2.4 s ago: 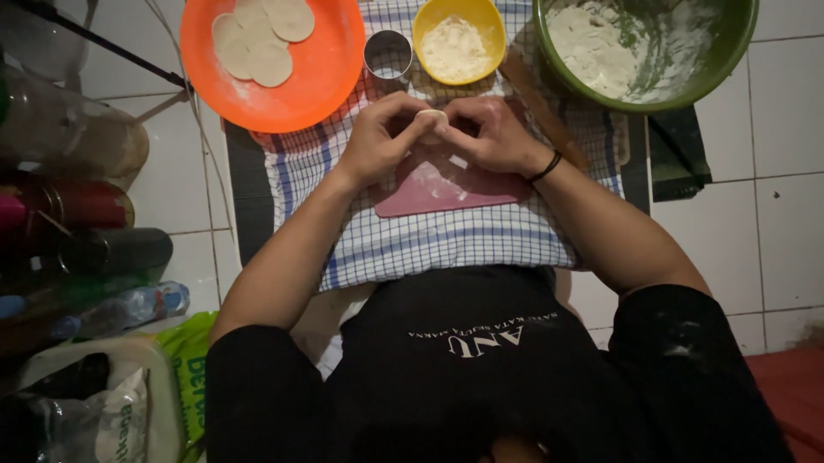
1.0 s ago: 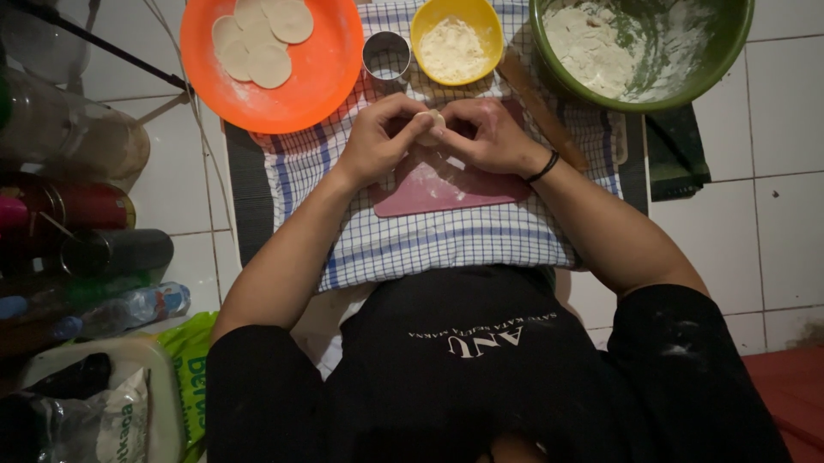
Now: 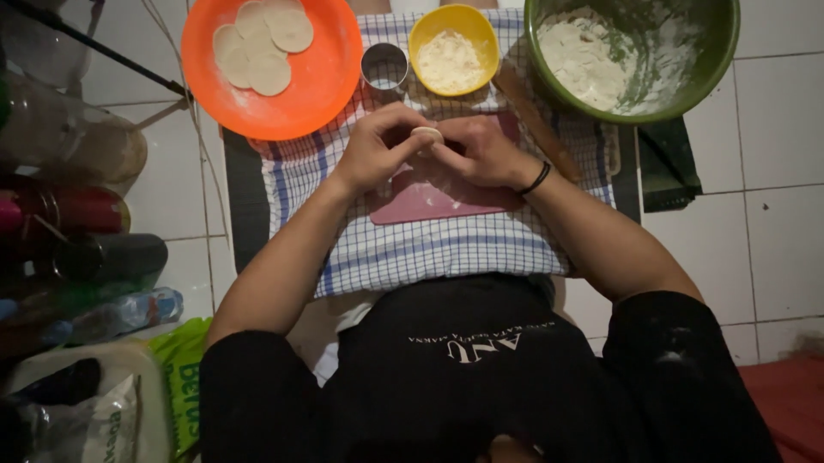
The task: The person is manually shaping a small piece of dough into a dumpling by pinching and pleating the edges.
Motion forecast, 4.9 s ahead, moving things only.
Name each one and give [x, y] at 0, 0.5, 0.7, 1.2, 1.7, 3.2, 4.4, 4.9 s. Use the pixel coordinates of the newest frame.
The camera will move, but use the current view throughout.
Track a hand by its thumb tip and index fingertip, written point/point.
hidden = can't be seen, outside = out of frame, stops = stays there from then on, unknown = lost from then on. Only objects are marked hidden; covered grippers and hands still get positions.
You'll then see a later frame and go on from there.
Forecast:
left hand: [436, 138]/[435, 129] [434, 133]/[428, 129] [424, 127]/[422, 125] [424, 131]/[420, 131] [418, 121]/[420, 127] [428, 128]/[429, 132] stops

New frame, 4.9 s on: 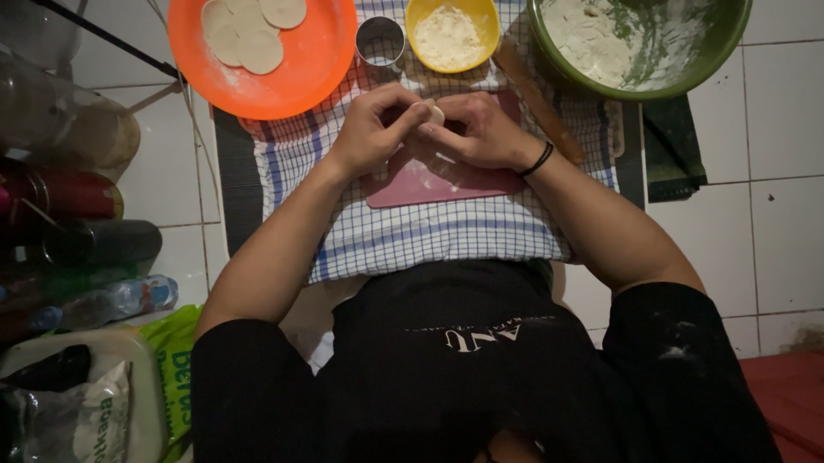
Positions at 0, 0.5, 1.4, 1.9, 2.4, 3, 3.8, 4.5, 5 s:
left hand: [424, 113]/[425, 116] [431, 125]/[429, 119] [421, 108]/[418, 127] [427, 113]/[417, 139] [430, 115]/[416, 144] [430, 124]/[431, 122] [428, 117]/[428, 125] [437, 121]/[420, 143] [433, 123]/[423, 148]
right hand: [427, 132]/[436, 134] [433, 133]/[416, 128] [429, 124]/[442, 139] [422, 135]/[434, 139] [428, 132]/[437, 140] [426, 144]/[444, 149] [430, 135]/[431, 138] [429, 135]/[441, 145] [424, 147]/[442, 148]

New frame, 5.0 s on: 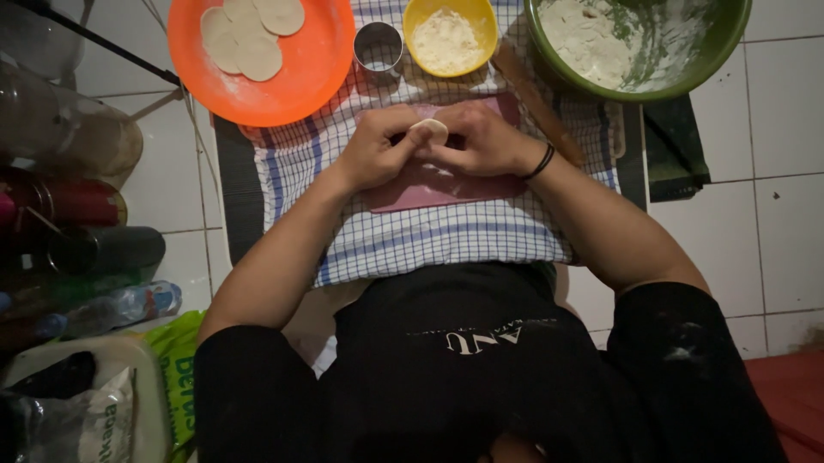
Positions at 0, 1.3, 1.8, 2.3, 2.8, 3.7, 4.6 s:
left hand: [431, 127]/[422, 152] [424, 112]/[415, 142] [420, 113]/[411, 144] [429, 116]/[420, 141] [428, 121]/[420, 139] [427, 119]/[420, 140] [422, 112]/[420, 123]

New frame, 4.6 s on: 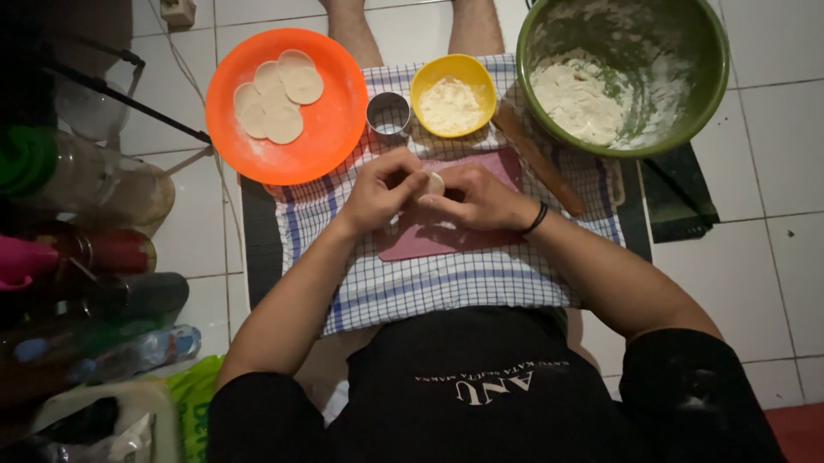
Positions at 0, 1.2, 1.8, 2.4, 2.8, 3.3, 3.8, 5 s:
small round piece of dough: [431, 185] [430, 185] [427, 175] [425, 170] [423, 182] [425, 171] stops
left hand: [428, 172]/[426, 181] [424, 171]/[422, 172] [418, 165]/[424, 185] [426, 165]/[429, 168] [425, 169]/[423, 172] [430, 166]/[430, 166] [418, 160]/[421, 160] [420, 166]/[419, 172]
right hand: [425, 201]/[440, 208] [421, 203]/[443, 207] [428, 184]/[441, 196] [425, 183]/[442, 199] [419, 198]/[435, 205] [423, 191]/[436, 198] [426, 183]/[436, 185] [423, 185]/[432, 198]

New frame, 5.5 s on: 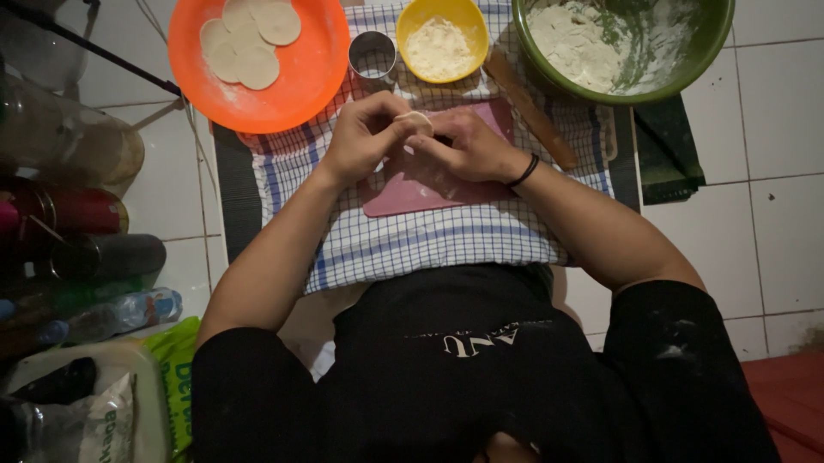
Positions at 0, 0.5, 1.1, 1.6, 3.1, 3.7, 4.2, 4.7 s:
left hand: [418, 120]/[413, 123] [412, 119]/[408, 121] [415, 117]/[417, 120] [415, 114]/[415, 121] [422, 123]/[415, 124] [418, 125]/[411, 134] [412, 111]/[411, 143] [419, 122]/[411, 158]
right hand: [411, 143]/[427, 156] [418, 133]/[416, 134] [419, 130]/[421, 137] [421, 131]/[424, 138] [414, 140]/[433, 154] [409, 143]/[428, 155] [415, 134]/[432, 151] [417, 138]/[434, 156]

